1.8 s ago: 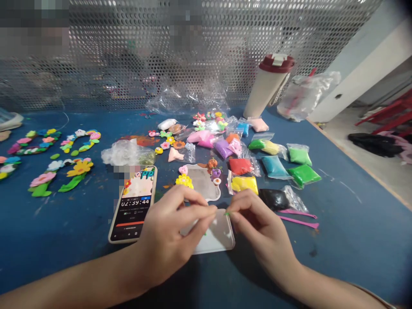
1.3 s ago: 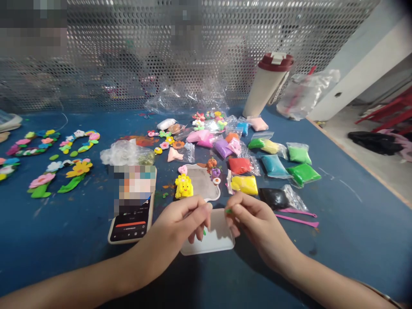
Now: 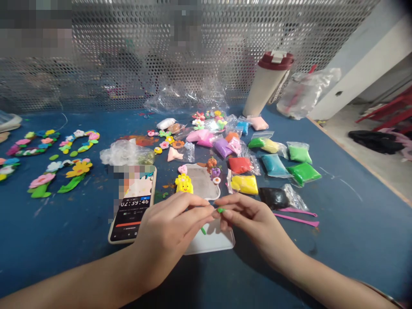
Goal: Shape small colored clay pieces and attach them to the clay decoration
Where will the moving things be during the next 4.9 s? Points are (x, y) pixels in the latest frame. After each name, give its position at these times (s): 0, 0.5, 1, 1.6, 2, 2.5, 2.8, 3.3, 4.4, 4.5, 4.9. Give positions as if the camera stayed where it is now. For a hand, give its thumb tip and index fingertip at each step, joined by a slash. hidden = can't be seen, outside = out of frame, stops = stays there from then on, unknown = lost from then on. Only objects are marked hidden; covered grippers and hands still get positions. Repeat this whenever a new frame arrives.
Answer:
green clay strip: (220, 210) (219, 218) (215, 214) (210, 208) (224, 209) (228, 209) (231, 208) hidden hidden (231, 211) (222, 212)
left hand: (207, 215)/(214, 215) (210, 220)/(218, 219) (212, 208)/(222, 212) (210, 207)/(220, 206) (212, 204)/(213, 221) (214, 207)/(204, 227) (214, 226)/(215, 231) (206, 226)/(217, 229) (206, 222)/(220, 228) (205, 221)/(217, 229) (206, 220)/(213, 229)
right hand: (221, 211)/(216, 207) (217, 218)/(215, 212) (219, 214)/(215, 217) (220, 213)/(217, 216) (219, 212)/(218, 210) (224, 210)/(228, 215) (225, 211)/(226, 206) (225, 210)/(224, 219) (222, 212)/(222, 218) (222, 213)/(222, 215) (222, 210)/(219, 213)

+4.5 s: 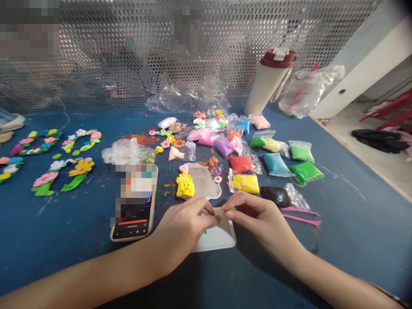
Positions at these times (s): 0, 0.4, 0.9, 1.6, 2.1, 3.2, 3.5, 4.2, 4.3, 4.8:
green clay strip: (232, 209) (224, 210) (221, 213) (219, 220) hidden hidden hidden hidden hidden hidden
green clay strip: (205, 231) (205, 231) (205, 231) (205, 231) (205, 231) hidden hidden (209, 223) (207, 224) (204, 224)
left hand: (206, 219)/(218, 227) (208, 219)/(214, 228) (198, 221)/(203, 224) (200, 237)/(202, 225) (191, 255)/(198, 234) (213, 252)/(206, 225) (213, 249)/(205, 223) (215, 250)/(207, 223) (214, 249)/(205, 223) (212, 250)/(200, 220)
right hand: (223, 211)/(223, 214) (223, 209)/(220, 212) (225, 214)/(219, 215) (232, 230)/(226, 220) (228, 234)/(215, 216) (231, 244)/(227, 214) (230, 244)/(224, 215) (230, 245)/(221, 215) (230, 245)/(222, 215) (236, 245)/(232, 213)

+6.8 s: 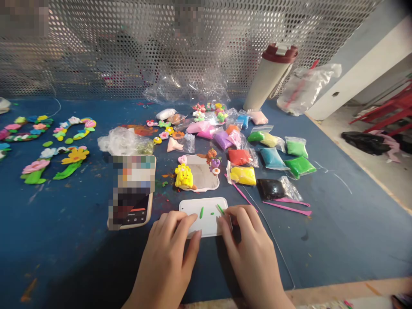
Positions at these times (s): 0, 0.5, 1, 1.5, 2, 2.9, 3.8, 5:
left hand: (193, 231)/(200, 221) (194, 228)/(200, 220) (191, 229)/(197, 220) (190, 228)/(198, 220) (190, 228)/(197, 222) (191, 227)/(197, 221) (188, 225)/(192, 229) (204, 234)/(201, 208)
right hand: (225, 218)/(224, 220) (226, 214)/(222, 214) (221, 209)/(224, 217) (225, 207)/(226, 218) (233, 221)/(226, 206) (229, 234)/(213, 221) (228, 230)/(216, 205) (231, 231)/(218, 210)

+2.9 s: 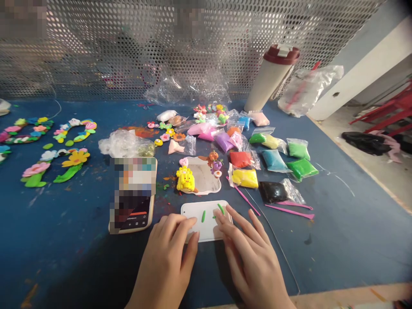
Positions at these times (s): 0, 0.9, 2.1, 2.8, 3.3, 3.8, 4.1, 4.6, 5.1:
left hand: (193, 232)/(199, 225) (191, 230)/(194, 233) (206, 238)/(203, 212) (196, 233)/(194, 211) (197, 233)/(193, 211) (200, 231)/(199, 208) (200, 232)/(204, 210) (199, 234)/(205, 213) (197, 233)/(201, 214)
right hand: (231, 238)/(216, 225) (231, 234)/(219, 209) (234, 236)/(220, 215) (240, 236)/(229, 213) (233, 247)/(210, 223) (226, 242)/(208, 222) (222, 242)/(206, 218) stops

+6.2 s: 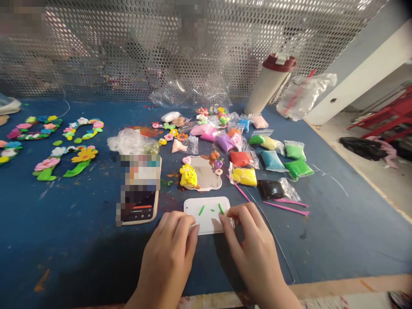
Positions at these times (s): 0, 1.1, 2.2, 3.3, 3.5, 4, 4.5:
green clay strip: (202, 210) (213, 206) hidden hidden hidden hidden hidden
left hand: (195, 225)/(197, 227) (210, 209)/(214, 221) (206, 204)/(209, 217) stops
right hand: (227, 216)/(227, 221) (241, 221)/(235, 227) (240, 221)/(236, 227) (241, 219)/(236, 225) (232, 214)/(233, 222) (227, 214)/(221, 220) (220, 207)/(218, 221)

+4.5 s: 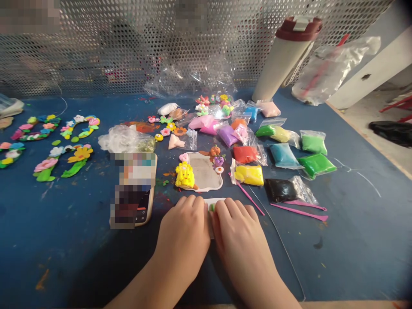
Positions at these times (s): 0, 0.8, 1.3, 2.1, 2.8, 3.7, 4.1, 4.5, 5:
left hand: (199, 208)/(203, 223) (199, 207)/(203, 222) (199, 207)/(202, 223) (196, 204)/(202, 217) (189, 220)/(193, 240) (157, 219)/(169, 221) (163, 158)/(170, 156) (178, 148)/(184, 146) (185, 145)/(187, 146)
right hand: (217, 212)/(215, 227) (215, 213)/(215, 227) (233, 208)/(224, 210) (217, 206)/(203, 209) (218, 207)/(200, 205) (239, 180)/(237, 188) (220, 184)/(230, 176) (212, 183)/(226, 175) (211, 183)/(228, 176)

